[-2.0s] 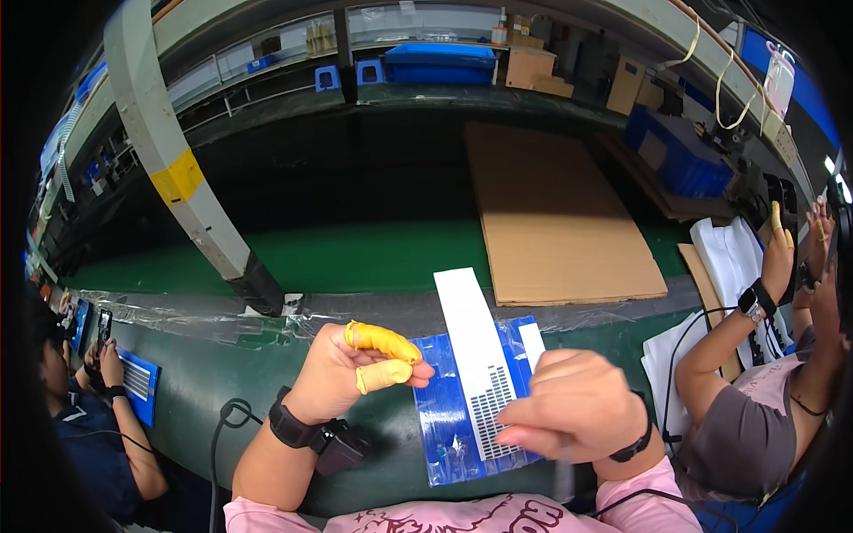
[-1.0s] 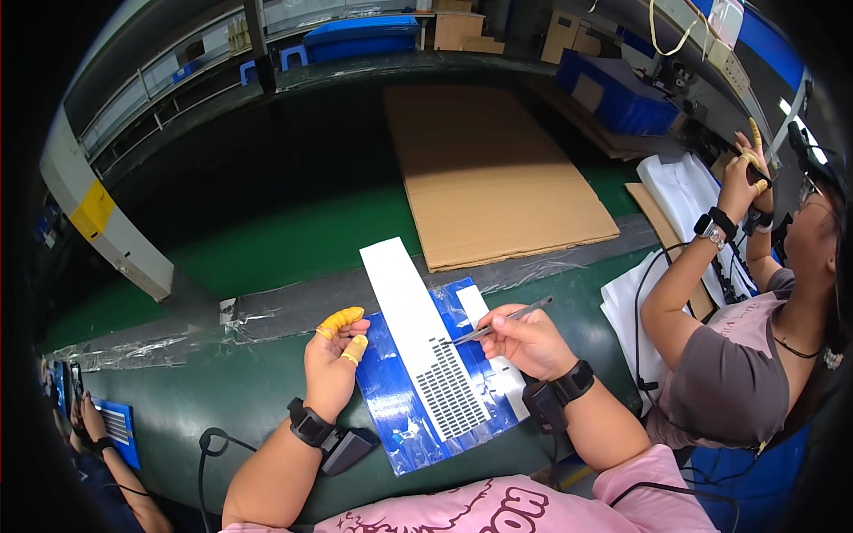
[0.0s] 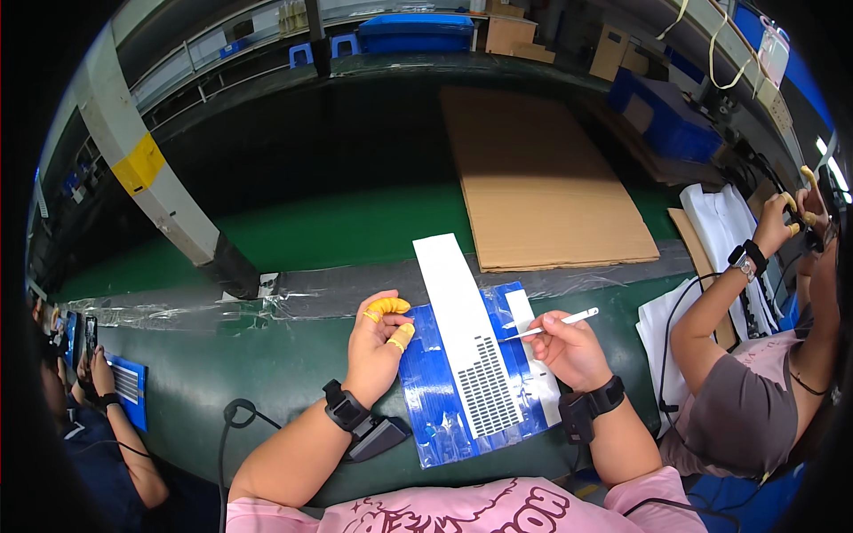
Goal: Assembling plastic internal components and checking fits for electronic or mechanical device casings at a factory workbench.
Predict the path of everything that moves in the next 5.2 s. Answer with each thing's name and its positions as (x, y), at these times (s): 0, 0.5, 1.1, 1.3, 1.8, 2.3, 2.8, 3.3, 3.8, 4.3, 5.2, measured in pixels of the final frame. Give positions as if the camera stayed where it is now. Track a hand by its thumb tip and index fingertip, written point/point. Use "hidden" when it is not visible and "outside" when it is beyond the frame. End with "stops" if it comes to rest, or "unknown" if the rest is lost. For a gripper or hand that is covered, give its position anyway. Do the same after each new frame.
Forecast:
left hand: (408, 330)/(401, 299) (412, 329)/(401, 301) (413, 324)/(406, 320) (412, 320)/(404, 308) stops

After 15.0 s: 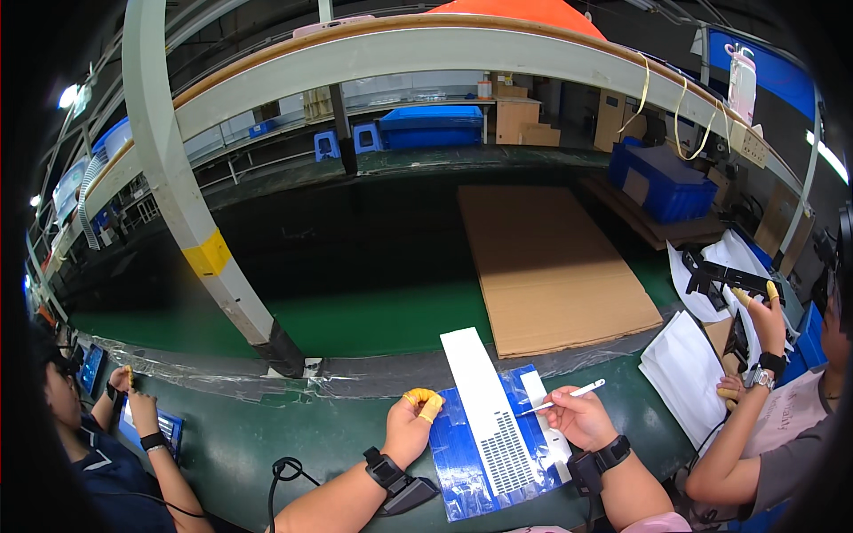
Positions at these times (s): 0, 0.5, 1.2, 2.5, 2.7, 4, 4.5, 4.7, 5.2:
metal tweezers: hidden hidden (562, 399) (561, 399) (562, 399) (605, 395) (520, 426) (504, 433) (507, 444)
black plastic device casing: (730, 280) (730, 280) (730, 280) (730, 280) (730, 280) (509, 277) (443, 412) (443, 419) (449, 429)

